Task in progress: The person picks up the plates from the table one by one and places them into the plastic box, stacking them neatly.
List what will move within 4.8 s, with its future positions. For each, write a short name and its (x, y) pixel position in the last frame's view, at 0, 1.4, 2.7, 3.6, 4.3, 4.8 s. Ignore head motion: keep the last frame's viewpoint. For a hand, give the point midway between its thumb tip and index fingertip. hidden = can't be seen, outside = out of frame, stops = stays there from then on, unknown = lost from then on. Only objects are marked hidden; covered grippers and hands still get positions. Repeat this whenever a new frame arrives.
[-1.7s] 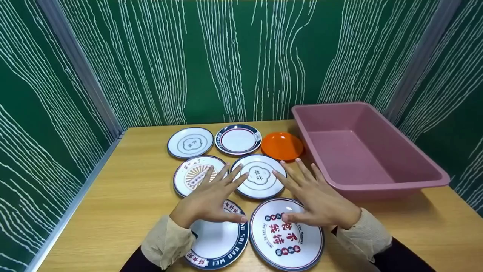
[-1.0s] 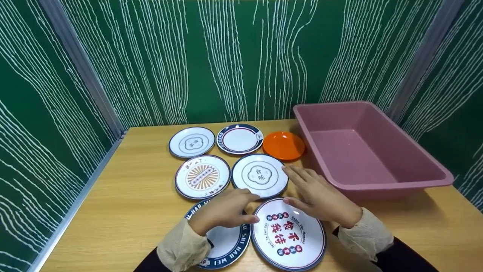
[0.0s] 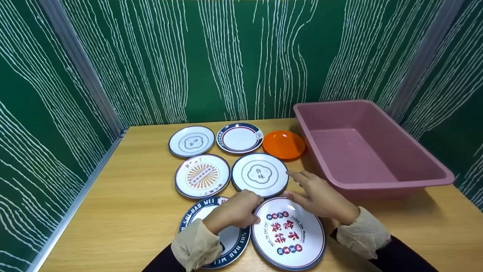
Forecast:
white plate with red Chinese characters: (288, 234) (281, 224) (348, 140) (355, 145) (352, 152) (352, 155)
left hand: (270, 216) (268, 191) (232, 188) (233, 198) (235, 200) (236, 200)
right hand: (295, 181) (295, 189) (391, 133) (385, 144) (380, 147) (373, 151)

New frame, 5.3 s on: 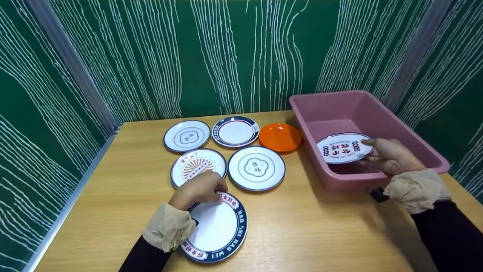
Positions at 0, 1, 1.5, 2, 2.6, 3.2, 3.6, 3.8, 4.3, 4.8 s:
white plate with red Chinese characters: (345, 148) (338, 153) (330, 154) stops
white plate with dark blue lettered rim: (211, 227) (211, 227) (212, 227) (213, 225) (225, 211) (236, 176) (228, 148) (229, 144) (236, 136) (245, 140)
left hand: (233, 195) (233, 197) (232, 195) (232, 190) (230, 175) (222, 151) (208, 142) (208, 141) (219, 146) (230, 151)
right hand: (368, 140) (374, 137) (365, 134) (358, 128) (346, 124) (327, 126) (311, 131) (300, 135) (280, 141) (284, 140)

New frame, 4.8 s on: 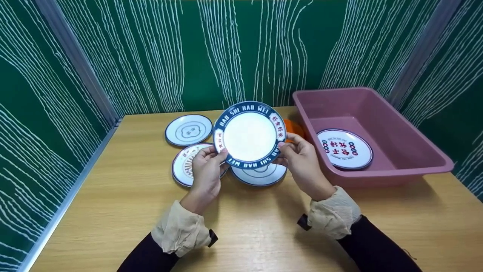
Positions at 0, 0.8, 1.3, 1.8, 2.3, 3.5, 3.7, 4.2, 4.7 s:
white plate with dark blue lettered rim: (250, 135) (278, 121) (300, 113) (326, 106) (356, 110) (352, 140) (351, 140) (351, 142) (350, 145)
white plate with orange sunburst pattern: (189, 165) (189, 165) (189, 165) (189, 165) (201, 164) (201, 163) (200, 164) (196, 166) (195, 167)
left hand: (234, 146) (223, 150) (204, 159) (190, 160) (187, 164) stops
right hand: (288, 136) (320, 120) (343, 113) (368, 108) (397, 109) (382, 135) (383, 138) (382, 142) (385, 139)

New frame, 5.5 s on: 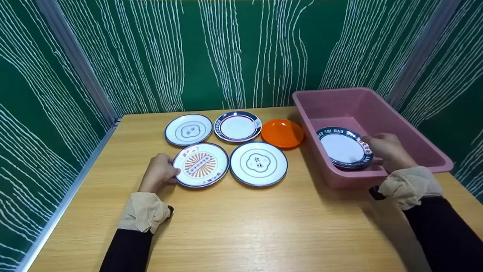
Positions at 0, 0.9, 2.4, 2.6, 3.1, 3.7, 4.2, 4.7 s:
white plate with orange sunburst pattern: (200, 165) (200, 161) (217, 142) (222, 139) (234, 135) (245, 138) (254, 135) (294, 117)
left hand: (187, 167) (186, 158) (197, 136) (202, 135) (212, 137) (225, 144) (232, 145) (235, 154)

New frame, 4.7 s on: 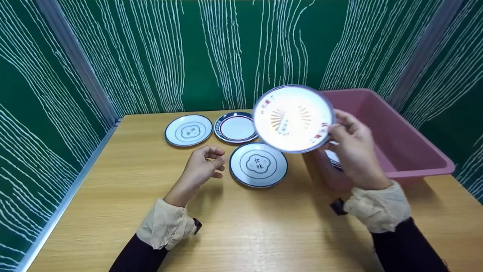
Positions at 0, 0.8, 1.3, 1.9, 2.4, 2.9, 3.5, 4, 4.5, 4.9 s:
white plate with orange sunburst pattern: (294, 119) (347, 119) (361, 125) (361, 131) (355, 139) (354, 140) (350, 144) (349, 145) (345, 145) (350, 151)
larger blue-rimmed plate with flower outline: (258, 165) (258, 165) (258, 165) (262, 163) (262, 163) (260, 160) (257, 158) (257, 147) (255, 137) (256, 128)
left hand: (235, 155) (236, 160) (238, 162) (244, 163) (244, 164) (243, 157) (242, 148) (236, 139) (233, 130) (233, 127)
right hand: (337, 117) (392, 108) (401, 113) (395, 127) (390, 133) (386, 136) (380, 134) (380, 136) (379, 132) (374, 121)

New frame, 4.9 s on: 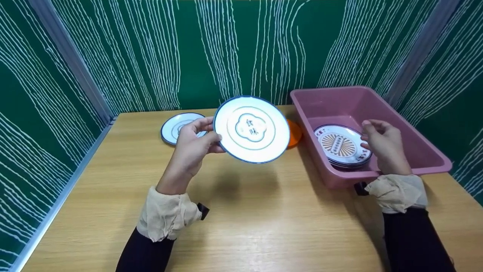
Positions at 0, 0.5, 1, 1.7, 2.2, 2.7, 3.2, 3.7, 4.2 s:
larger blue-rimmed plate with flower outline: (251, 129) (266, 131) (271, 133) (279, 133) (301, 124) (321, 119) (340, 117) (351, 122) (353, 127)
left hand: (230, 126) (240, 129) (247, 135) (252, 136) (226, 135) (205, 139) (199, 141) (189, 141) (189, 142)
right hand: (372, 119) (361, 109) (322, 119) (324, 123) (348, 114) (369, 108) (389, 108) (397, 113) (400, 118)

